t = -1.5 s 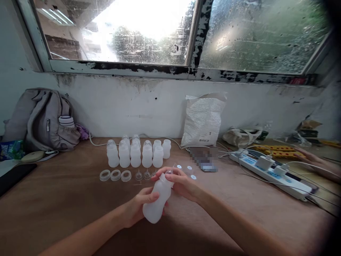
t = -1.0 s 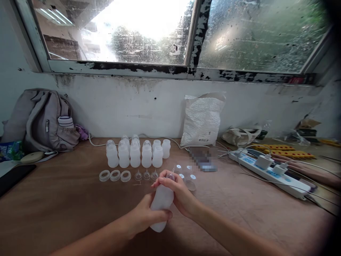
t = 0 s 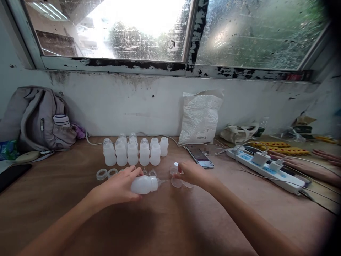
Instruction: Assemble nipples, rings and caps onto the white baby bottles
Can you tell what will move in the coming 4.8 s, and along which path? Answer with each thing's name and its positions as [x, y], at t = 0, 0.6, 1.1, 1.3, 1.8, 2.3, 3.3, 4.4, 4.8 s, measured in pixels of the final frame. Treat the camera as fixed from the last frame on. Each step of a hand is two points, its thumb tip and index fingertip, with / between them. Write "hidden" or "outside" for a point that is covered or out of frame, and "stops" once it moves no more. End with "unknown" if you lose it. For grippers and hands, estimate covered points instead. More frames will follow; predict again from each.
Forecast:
white baby bottle: [144, 185] [131, 168] [135, 171] [136, 172] [134, 177] [136, 179] [140, 195] [138, 193] [148, 139]
clear bottle cap: [177, 179] [162, 156] [157, 167] [156, 168] [158, 174] [158, 175] [135, 186] [129, 187] [148, 126]
left hand: [141, 195]/[143, 182] [132, 179]/[132, 169] [137, 181]/[139, 167] [137, 182]/[141, 166] [133, 186]/[141, 168] [136, 186]/[143, 167] [138, 213]/[139, 198] [121, 199]/[125, 194] [116, 184]/[120, 183]
right hand: [173, 175]/[181, 176] [169, 160]/[167, 153] [166, 164]/[160, 158] [165, 165]/[160, 160] [164, 176]/[164, 170] [164, 175]/[162, 168] [134, 193]/[130, 174] [130, 194]/[126, 185] [148, 126]/[147, 119]

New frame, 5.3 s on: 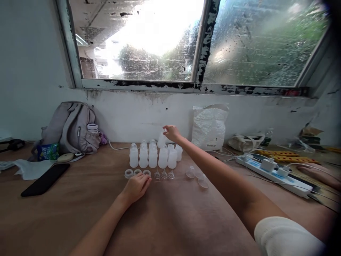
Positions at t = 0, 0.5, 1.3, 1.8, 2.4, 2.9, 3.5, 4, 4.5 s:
white screw ring: [147, 173] [147, 173] [150, 179] [162, 178] [174, 185] [173, 183] [176, 183] [175, 186] [175, 186]
clear silicone nipple: [172, 175] [172, 175] [172, 175] [175, 187] [175, 183] [175, 180] [177, 182] stops
left hand: [150, 179]/[151, 182] [151, 181]/[153, 183] [151, 183]/[150, 181] [162, 182]/[162, 180] [179, 193]/[174, 184] [172, 176]/[171, 180] [175, 181]/[175, 180] [177, 182]/[175, 184] [176, 182]/[174, 183]
right hand: [164, 133]/[163, 129] [161, 140]/[161, 139] [173, 174]/[172, 170] [176, 190]/[174, 185] [184, 181]/[180, 179] [183, 189]/[175, 178] [176, 179]/[176, 180] [175, 181]/[176, 184] [176, 182]/[175, 183]

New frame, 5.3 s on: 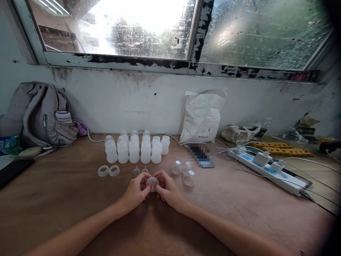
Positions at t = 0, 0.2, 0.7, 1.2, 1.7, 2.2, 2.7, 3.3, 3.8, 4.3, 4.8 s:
right hand: [157, 187]/[154, 180] [157, 187]/[154, 180] [156, 184]/[154, 180] [153, 180]/[155, 183] [154, 181]/[155, 184] [156, 186]/[154, 181] [156, 185]/[154, 182] [154, 182]/[155, 186] [154, 184]/[156, 187] [155, 182]/[152, 179] [155, 179]/[156, 181]

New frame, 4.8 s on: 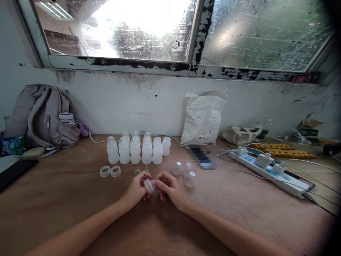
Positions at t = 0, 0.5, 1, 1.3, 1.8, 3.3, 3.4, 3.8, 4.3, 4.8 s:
white screw ring: [149, 186] [166, 189] [163, 191] [164, 190] [159, 178] [156, 186] [156, 186] [160, 179] [160, 182] [155, 162]
clear silicone nipple: [153, 184] [168, 184] [164, 185] [165, 185] [163, 176] [160, 183] [160, 183] [163, 173] [163, 173] hidden
white baby bottle: [157, 154] [157, 154] [163, 155] [144, 178] [146, 203] [140, 196] [140, 196] [149, 201] [152, 210] [151, 171]
left hand: [154, 183]/[152, 180] [159, 166]/[160, 160] [162, 151]/[159, 153] [146, 166]/[146, 169] [159, 190]/[154, 177] [148, 184]/[157, 183] [150, 195]/[156, 190] [157, 187]/[162, 192] [154, 206]/[169, 207] [156, 180]/[155, 176]
right hand: [156, 180]/[157, 182] [167, 174]/[171, 182] [165, 178]/[169, 183] [165, 177]/[168, 182] [165, 171]/[164, 175] [161, 176]/[167, 189] [161, 174]/[168, 188] [166, 176]/[159, 171] [155, 181]/[147, 182] [146, 164]/[147, 163]

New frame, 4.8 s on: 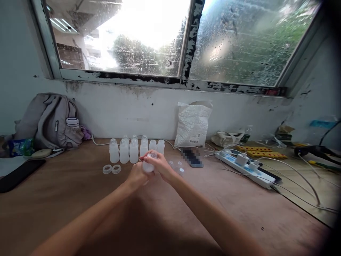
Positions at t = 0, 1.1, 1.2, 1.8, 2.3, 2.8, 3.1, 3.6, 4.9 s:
white screw ring: [151, 157] [145, 165] [145, 165] [146, 166] hidden hidden hidden hidden hidden
white baby bottle: [148, 166] [138, 172] [138, 172] [138, 174] [141, 178] [143, 184] [145, 179] [149, 176] [152, 153]
clear bottle cap: [170, 165] [155, 155] [152, 158] [149, 162] [151, 170] [151, 178] [153, 170] [149, 164] [153, 143]
left hand: [151, 173]/[151, 170] [142, 169]/[138, 167] [142, 169]/[138, 167] [143, 171]/[138, 168] [146, 179]/[140, 174] [147, 187]/[142, 179] [147, 181]/[145, 169] [149, 187]/[146, 178] [147, 183]/[146, 184]
right hand: [144, 158]/[144, 159] [160, 156]/[156, 151] [159, 159]/[154, 154] [156, 162]/[154, 159] [150, 156]/[145, 167] [147, 163]/[147, 175] [149, 154]/[148, 161] [151, 178]/[145, 168] [181, 154]/[181, 152]

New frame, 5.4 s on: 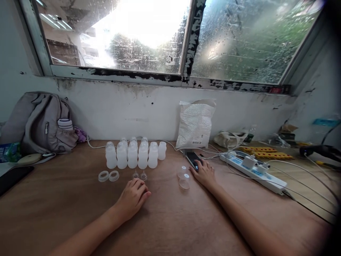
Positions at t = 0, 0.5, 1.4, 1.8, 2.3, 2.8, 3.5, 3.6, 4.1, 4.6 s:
white baby bottle: hidden hidden hidden hidden [166, 128] [163, 168] stops
white screw ring: [113, 176] [113, 176] [113, 176] [113, 176] [113, 176] [117, 176] [122, 177] [122, 177] [128, 181] [132, 190]
clear silicone nipple: [135, 175] [135, 175] [135, 175] [135, 175] [135, 175] [135, 175] [134, 183] [134, 184] [132, 191] [132, 189]
left hand: [148, 192]/[148, 193] [138, 191]/[143, 193] [134, 188]/[138, 189] [134, 188]/[138, 190] [133, 187]/[138, 188] [122, 177]/[121, 169] [124, 177]/[125, 171] [125, 178]/[125, 171] [131, 183]/[131, 175] [135, 188]/[135, 184]
right hand: [192, 166]/[195, 161] [173, 187]/[166, 187] [160, 146]/[156, 144] [158, 143]/[156, 144] [174, 129]/[175, 125] [166, 163]/[165, 161] [135, 184]/[131, 178] [134, 184]/[131, 177] [141, 196]/[131, 194] [148, 186]/[141, 183]

